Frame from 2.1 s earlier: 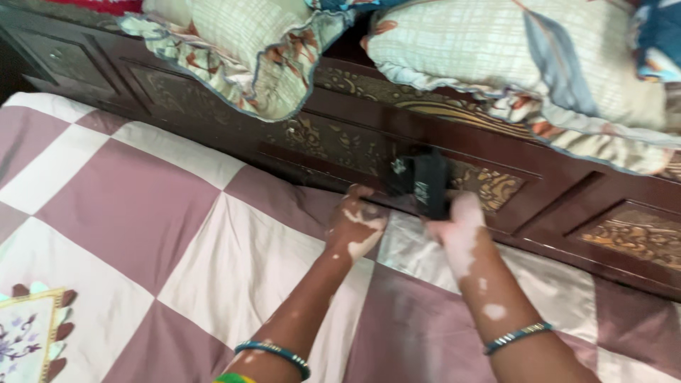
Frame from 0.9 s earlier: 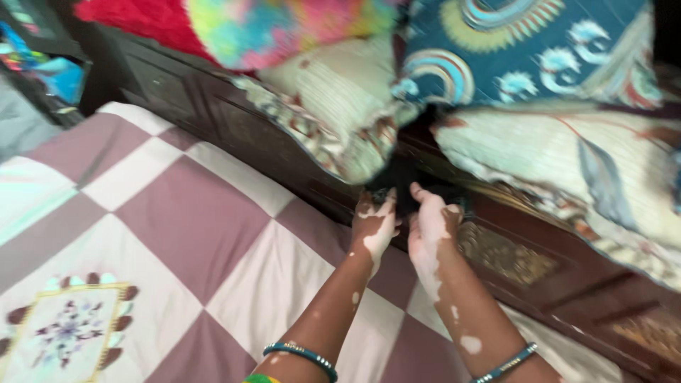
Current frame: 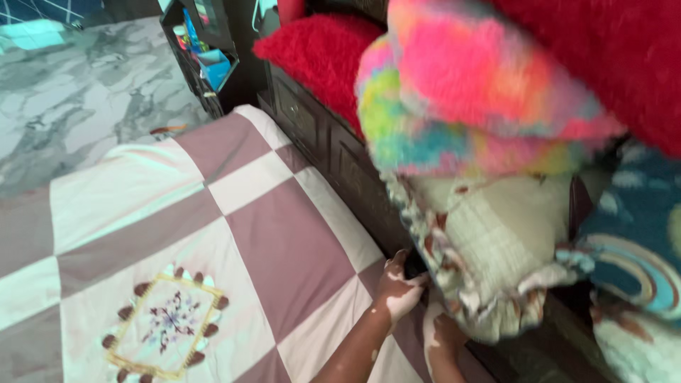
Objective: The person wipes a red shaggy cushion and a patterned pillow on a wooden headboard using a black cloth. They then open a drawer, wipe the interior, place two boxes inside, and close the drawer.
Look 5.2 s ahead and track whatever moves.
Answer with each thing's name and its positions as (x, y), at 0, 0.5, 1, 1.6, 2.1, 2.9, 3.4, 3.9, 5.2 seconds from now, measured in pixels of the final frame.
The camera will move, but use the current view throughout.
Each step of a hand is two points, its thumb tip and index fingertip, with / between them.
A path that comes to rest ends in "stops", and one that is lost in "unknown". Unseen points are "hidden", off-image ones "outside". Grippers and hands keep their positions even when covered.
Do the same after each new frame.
black cloth: (416, 266) (392, 275) (372, 282) (378, 216) (361, 205) (398, 191) (372, 124) (443, 202) (409, 197)
left hand: (425, 274)/(407, 248) (404, 266)/(394, 243) (360, 286)/(347, 267) (354, 210)/(349, 199) (335, 208)/(336, 189) (380, 197)/(378, 174) (338, 162)/(345, 149) (357, 190)/(367, 182) (350, 195)/(359, 180)
right hand: (447, 293)/(451, 291) (390, 260)/(385, 260) (373, 279)/(365, 278) (398, 256)/(395, 253) (370, 218)/(390, 205) (409, 213)/(461, 219) (366, 151)/(372, 122) (449, 241)/(472, 210) (406, 234)/(407, 220)

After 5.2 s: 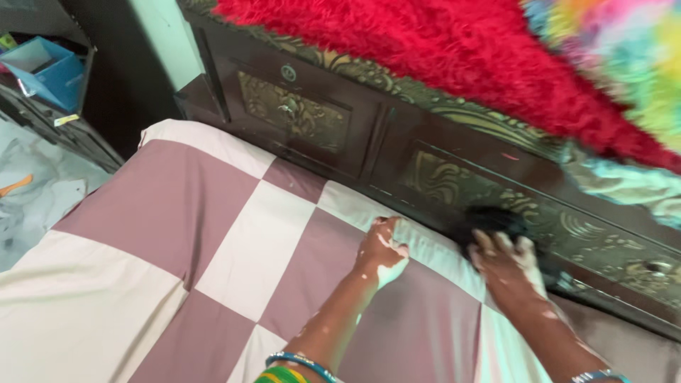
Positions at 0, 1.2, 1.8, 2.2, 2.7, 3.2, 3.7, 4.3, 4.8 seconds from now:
black cloth: (496, 229) (284, 339) (294, 302) (300, 229) (269, 241) (256, 253) (250, 290) stops
left hand: (407, 248)/(403, 219) (268, 302)/(276, 264) (305, 299)/(269, 222) (283, 271)/(285, 211) (274, 278)/(279, 249) (264, 300)/(268, 266) (361, 217)/(371, 183) outside outside
right hand: (489, 266)/(476, 245) (311, 312)/(304, 260) (310, 284)/(312, 252) (323, 253)/(346, 207) (301, 294)/(271, 248) (308, 299)/(287, 252) (550, 172)/(545, 107) outside outside

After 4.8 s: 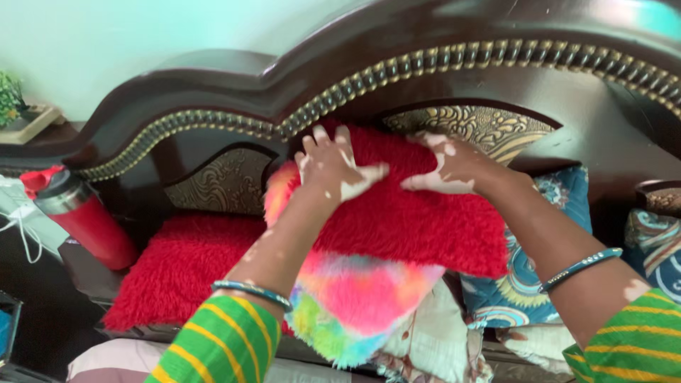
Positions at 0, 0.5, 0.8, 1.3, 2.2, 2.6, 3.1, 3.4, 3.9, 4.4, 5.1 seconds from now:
red shaggy cushion: (402, 207) (391, 215) (391, 214) (417, 182) (431, 193) (400, 188) (391, 148) (403, 224) (383, 253) outside outside
pink tie-dye heart cushion: (351, 282) (351, 282) (351, 282) (351, 282) (403, 290) (363, 259) (228, 257) (177, 323) (16, 377) outside outside
left hand: (384, 171)/(337, 127) (418, 184)/(418, 160) (458, 214)/(425, 165) (401, 264)/(366, 199) (389, 249)/(324, 224) (329, 233)/(291, 250) (189, 262)/(195, 245) (135, 352)/(136, 333) outside (124, 305)/(147, 248) (675, 81)/(518, 21)
right hand: (405, 187)/(411, 134) (438, 193)/(433, 162) (457, 196)/(470, 158) (468, 242)/(479, 231) (483, 214)/(515, 207) (461, 200)/(459, 187) (444, 163)/(439, 150) (443, 216)/(462, 198) (413, 221)/(450, 190) (331, 256)/(374, 215) outside

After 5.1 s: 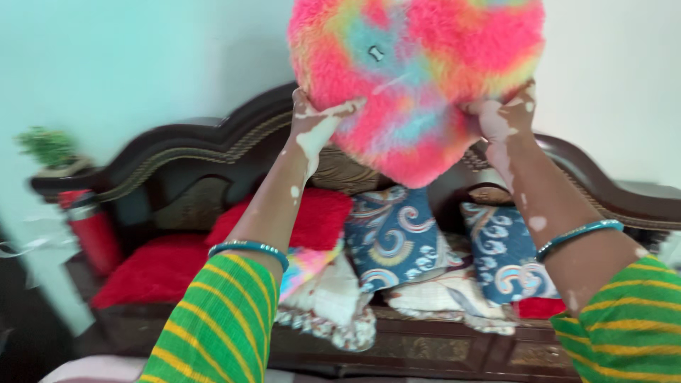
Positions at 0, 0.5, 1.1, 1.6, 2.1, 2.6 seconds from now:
pink tie-dye heart cushion: (413, 74) (521, 65) (501, 69) (485, 97) (482, 93) (485, 89)
left hand: (352, 111)/(313, 94) (458, 92)/(409, 47) (451, 94)/(393, 53) (447, 110)/(412, 81) (444, 103)/(408, 73) (437, 94)/(427, 63)
right hand: (464, 106)/(503, 73) (582, 88)/(634, 50) (553, 103)/(587, 75) (546, 116)/(564, 101) (552, 112)/(561, 109) (559, 108)/(577, 100)

